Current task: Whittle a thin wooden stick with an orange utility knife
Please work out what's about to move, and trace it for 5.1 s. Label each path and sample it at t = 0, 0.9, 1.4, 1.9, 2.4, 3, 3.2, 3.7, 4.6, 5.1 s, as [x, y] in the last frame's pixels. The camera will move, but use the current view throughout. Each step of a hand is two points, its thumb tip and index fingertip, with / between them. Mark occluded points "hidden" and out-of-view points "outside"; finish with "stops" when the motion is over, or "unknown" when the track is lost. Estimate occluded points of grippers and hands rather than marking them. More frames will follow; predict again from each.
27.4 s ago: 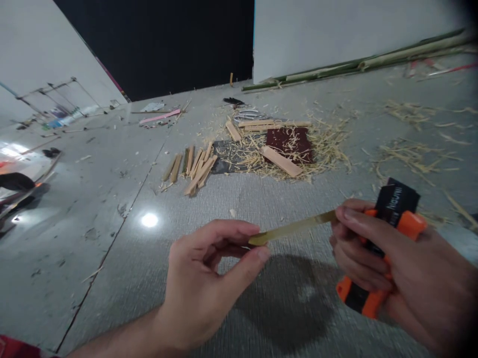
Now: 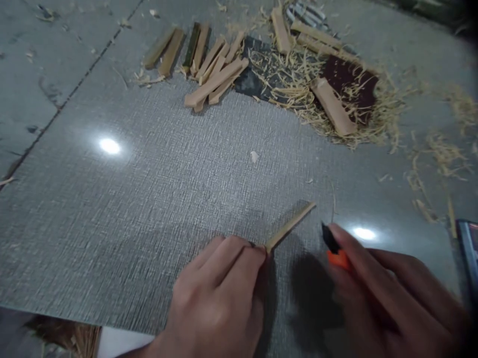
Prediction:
thin wooden stick: [288, 228] [292, 227] [291, 226] [291, 219] [418, 234] hidden [453, 184] [464, 183] [416, 188] [428, 190]
orange and black utility knife: [345, 271] hidden hidden hidden hidden hidden outside outside outside hidden
left hand: [244, 257]/[271, 265] [250, 256]/[271, 254] [245, 255]/[269, 250] [254, 256]/[268, 266] [286, 292]/[326, 292] unknown

